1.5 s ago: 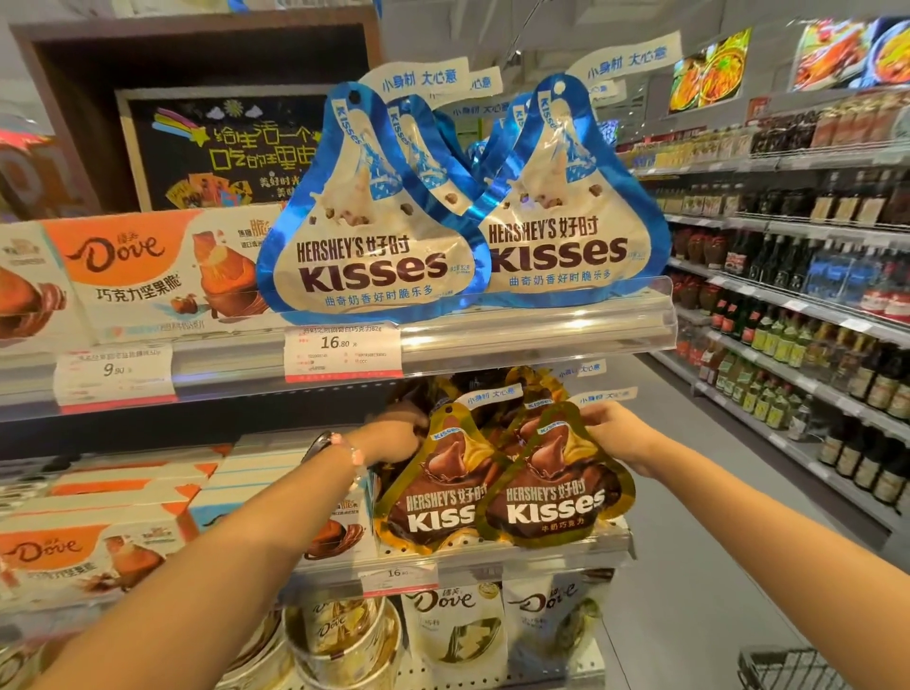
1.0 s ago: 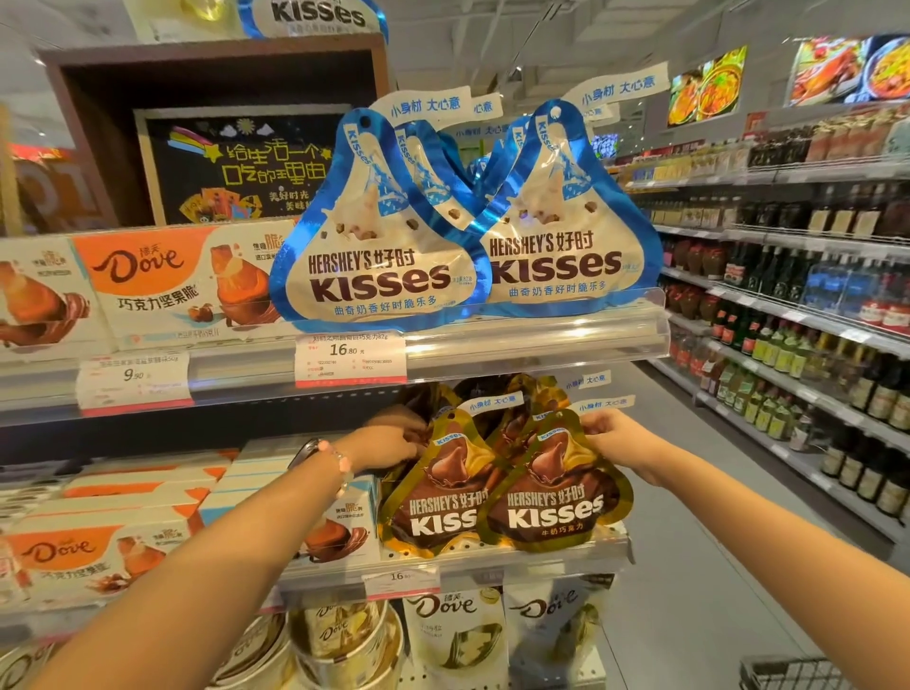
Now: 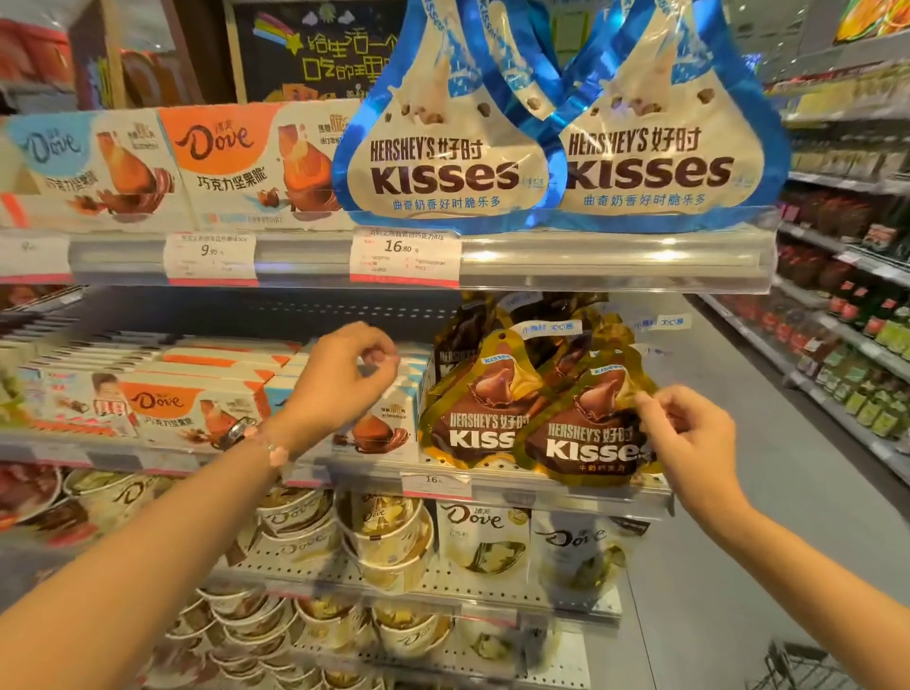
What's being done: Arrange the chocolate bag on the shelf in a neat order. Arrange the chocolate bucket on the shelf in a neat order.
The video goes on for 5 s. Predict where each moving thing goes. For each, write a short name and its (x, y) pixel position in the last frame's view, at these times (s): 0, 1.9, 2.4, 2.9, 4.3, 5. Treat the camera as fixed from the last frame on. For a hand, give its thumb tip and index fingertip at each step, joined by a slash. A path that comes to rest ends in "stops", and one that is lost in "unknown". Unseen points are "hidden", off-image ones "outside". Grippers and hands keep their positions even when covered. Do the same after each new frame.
white Dove chocolate pouch: (483, 542) hidden hidden (480, 539) (459, 525) (459, 525)
right hand: (637, 394)/(644, 422) (605, 524)/(602, 531) (596, 535)/(596, 528) (599, 533)/(594, 523) (426, 554)/(424, 547) (372, 551)/(375, 522)

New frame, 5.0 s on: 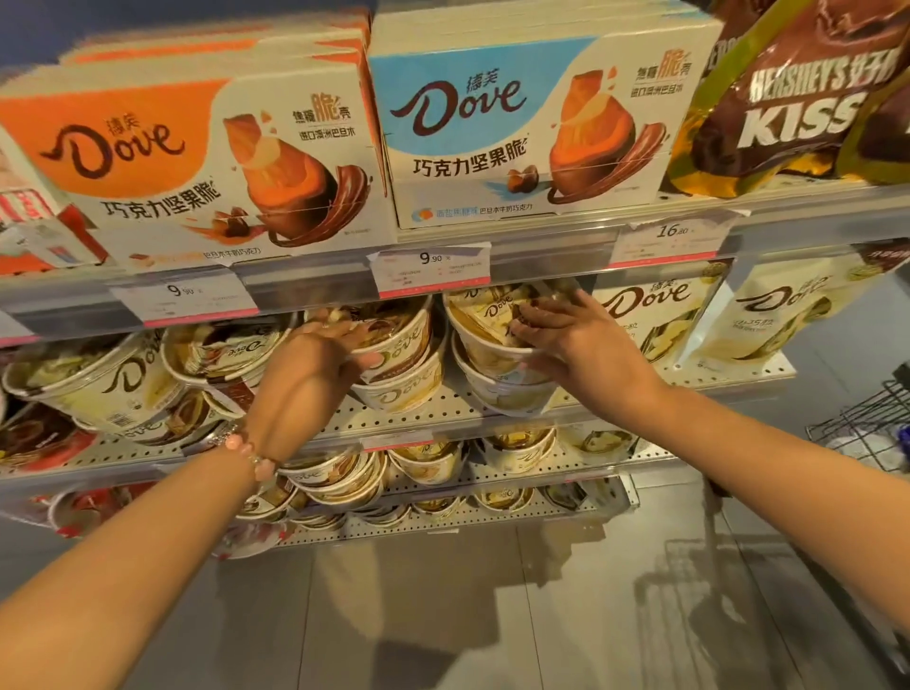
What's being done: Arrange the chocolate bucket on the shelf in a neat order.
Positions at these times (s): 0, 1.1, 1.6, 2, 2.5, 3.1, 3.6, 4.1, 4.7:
yellow and white Dove chocolate tub: (500, 330) (506, 331) (511, 331) (519, 324) (520, 315) (526, 314) (531, 324) stops
yellow and white Dove chocolate tub: (92, 381) (92, 381) (92, 381) (92, 381) (92, 381) (92, 381) (92, 381) (92, 381) (71, 383)
left hand: (374, 358)/(365, 342) (393, 351)/(395, 301) (393, 351)/(396, 307) (364, 340)/(345, 333) (353, 331)/(330, 324) (347, 339)/(328, 323) (346, 342)/(304, 322) (105, 422)/(88, 389) (105, 399)/(66, 383)
right hand: (528, 368)/(516, 333) (534, 340)/(501, 300) (510, 345)/(484, 309) (564, 318)/(584, 294) (566, 317)/(560, 330) (580, 313)/(573, 322) (581, 300)/(602, 283) (359, 385)/(354, 348) (276, 386)/(266, 357)

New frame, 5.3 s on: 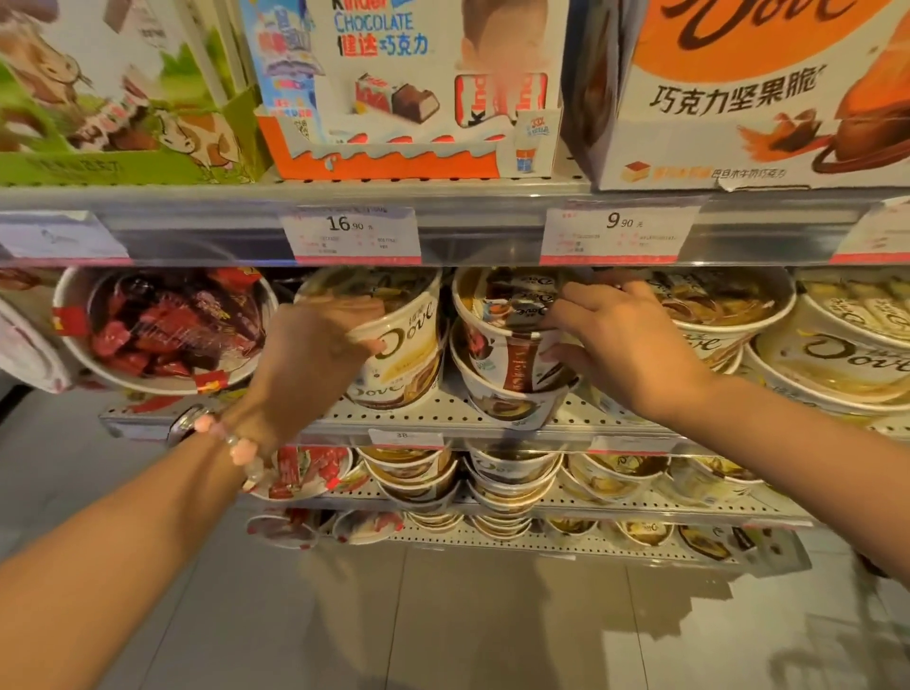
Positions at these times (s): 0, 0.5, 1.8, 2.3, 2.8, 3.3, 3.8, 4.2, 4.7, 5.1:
yellow and white Dove chocolate tub: (377, 320) (370, 314) (371, 317) (368, 316) (362, 311) (346, 302) (346, 302) (346, 302) (346, 302) (360, 312)
dark brown and white Dove chocolate tub: (512, 398) (512, 398) (512, 398) (512, 398) (512, 398) (512, 398) (507, 398) (503, 403) (505, 394) (488, 392)
left hand: (379, 334)/(383, 332) (356, 342)/(362, 302) (354, 328)/(359, 296) (351, 356)/(373, 314) (374, 356)/(385, 308) (489, 352)/(517, 290) (466, 339)/(505, 299) (461, 344)/(495, 306) (459, 346)/(490, 287) (372, 347)/(371, 288)
right hand: (558, 357)/(553, 333) (506, 366)/(497, 321) (537, 360)/(529, 317) (538, 367)/(524, 326) (541, 358)/(527, 319) (599, 401)/(601, 393) (565, 367)/(552, 377) (547, 399)/(525, 408) (577, 369)/(557, 382) (544, 358)/(541, 284)

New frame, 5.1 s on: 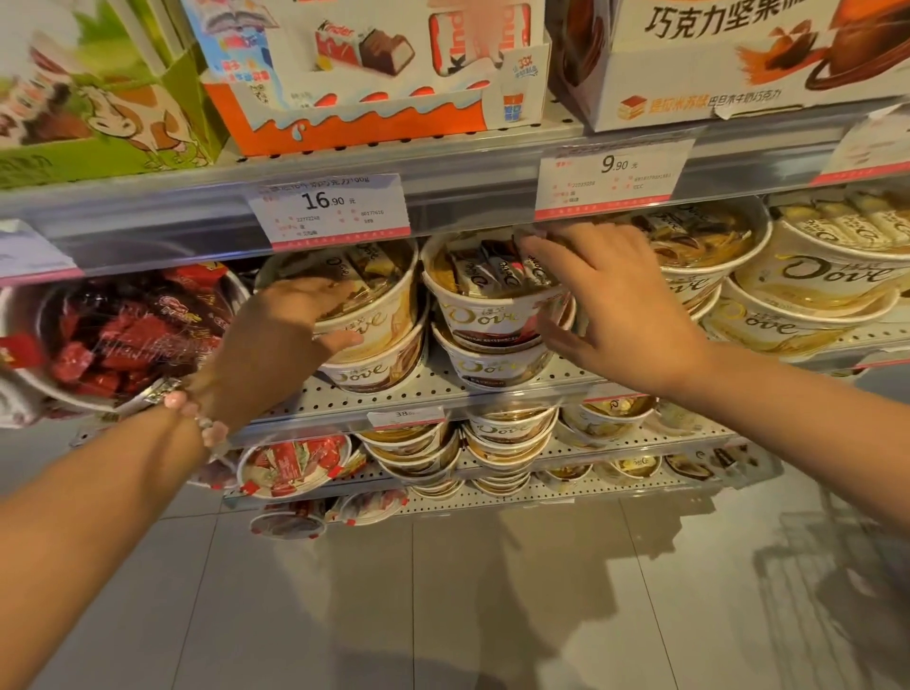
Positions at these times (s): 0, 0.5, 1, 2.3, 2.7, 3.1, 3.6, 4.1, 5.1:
dark brown Nestle wafer tub: (125, 337) (125, 337) (125, 337) (144, 332) (142, 320) (170, 304) (163, 327) (150, 330) (171, 305)
cream Nestle wafer tub: outside outside outside outside outside outside (1, 352) (8, 351) outside
left hand: (362, 331)/(350, 269) (350, 330)/(351, 271) (269, 382)/(256, 339) (28, 359)/outside outside outside outside outside outside
right hand: (543, 317)/(530, 243) (518, 312)/(497, 272) (402, 323)/(390, 275) (190, 291)/(244, 303) (193, 264)/(194, 254) (207, 222)/(239, 209) (193, 235)/(226, 235) (190, 364)/(166, 275) (68, 406)/outside

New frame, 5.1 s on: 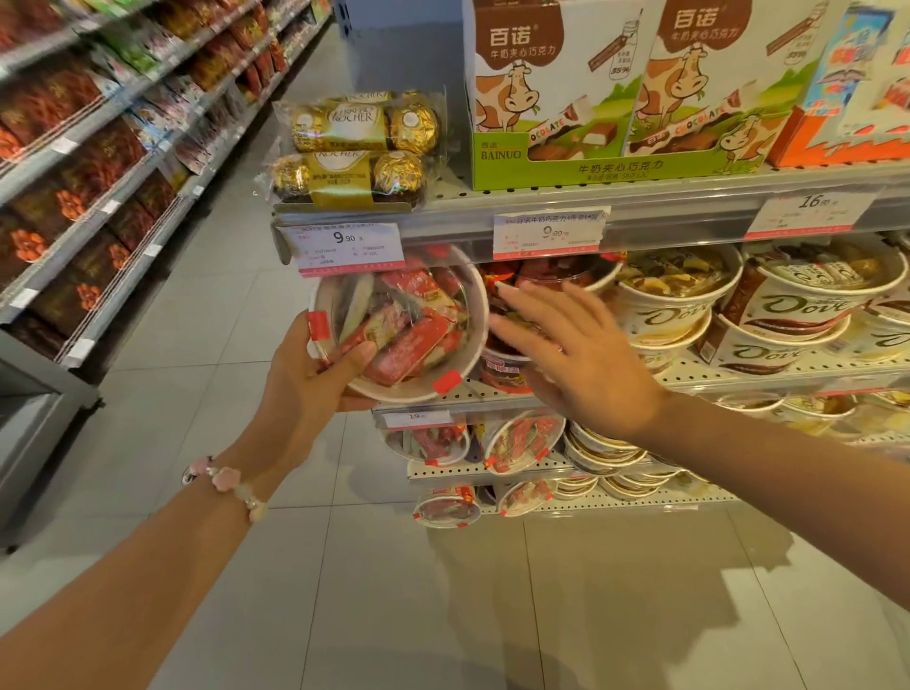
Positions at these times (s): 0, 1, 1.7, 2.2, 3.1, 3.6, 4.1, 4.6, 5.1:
cream Nestle wafer tub: (398, 324) (392, 317) (388, 313) (385, 312) (388, 297) stops
left hand: (370, 340)/(353, 315) (417, 347)/(365, 290) (407, 343)/(339, 283) (405, 342)/(346, 289) (418, 445)/(402, 448) (415, 448)/(383, 439) (414, 441)/(394, 443) (413, 453)/(414, 460) (404, 442)/(403, 433)
right hand: (526, 356)/(490, 310) (449, 319)/(440, 261) (478, 287)/(426, 251) (473, 296)/(431, 253) (536, 473)/(530, 460) (533, 448)/(550, 405) (531, 437)/(561, 408) (542, 417)/(552, 423) (553, 404)/(554, 422)

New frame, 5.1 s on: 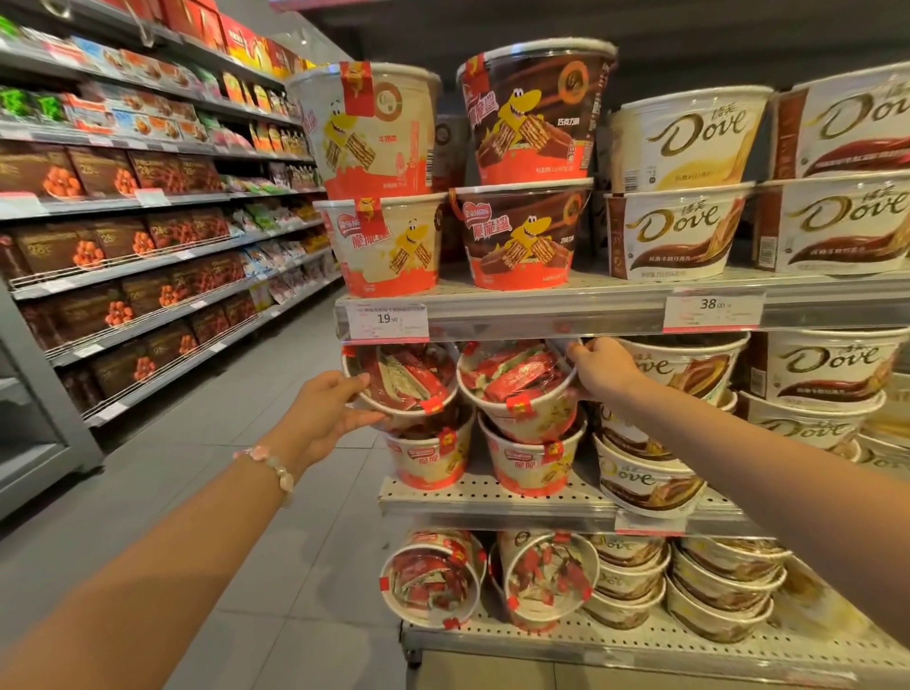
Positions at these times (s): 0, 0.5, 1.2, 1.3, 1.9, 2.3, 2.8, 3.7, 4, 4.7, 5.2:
cream Nestle wafer tub: (402, 384) (394, 390) (407, 391) (409, 389) (418, 391) (426, 388) (422, 389) stops
left hand: (371, 378)/(375, 382) (365, 385)/(367, 387) (405, 399)/(405, 361) (416, 397)/(411, 359) (408, 404)/(417, 362) (441, 398)/(443, 355) (414, 393)/(415, 365) (416, 394)/(422, 364) (419, 391)/(423, 363) (415, 393)/(418, 362) (411, 391)/(418, 367)
right hand: (568, 341)/(570, 361) (556, 365)/(560, 367) (586, 385)/(579, 361) (573, 400)/(548, 359) (529, 408)/(509, 348) (509, 399)/(510, 344) (554, 395)/(526, 349) (531, 397)/(514, 349) (519, 400)/(511, 350) (501, 409)/(522, 352) (529, 399)/(503, 356)

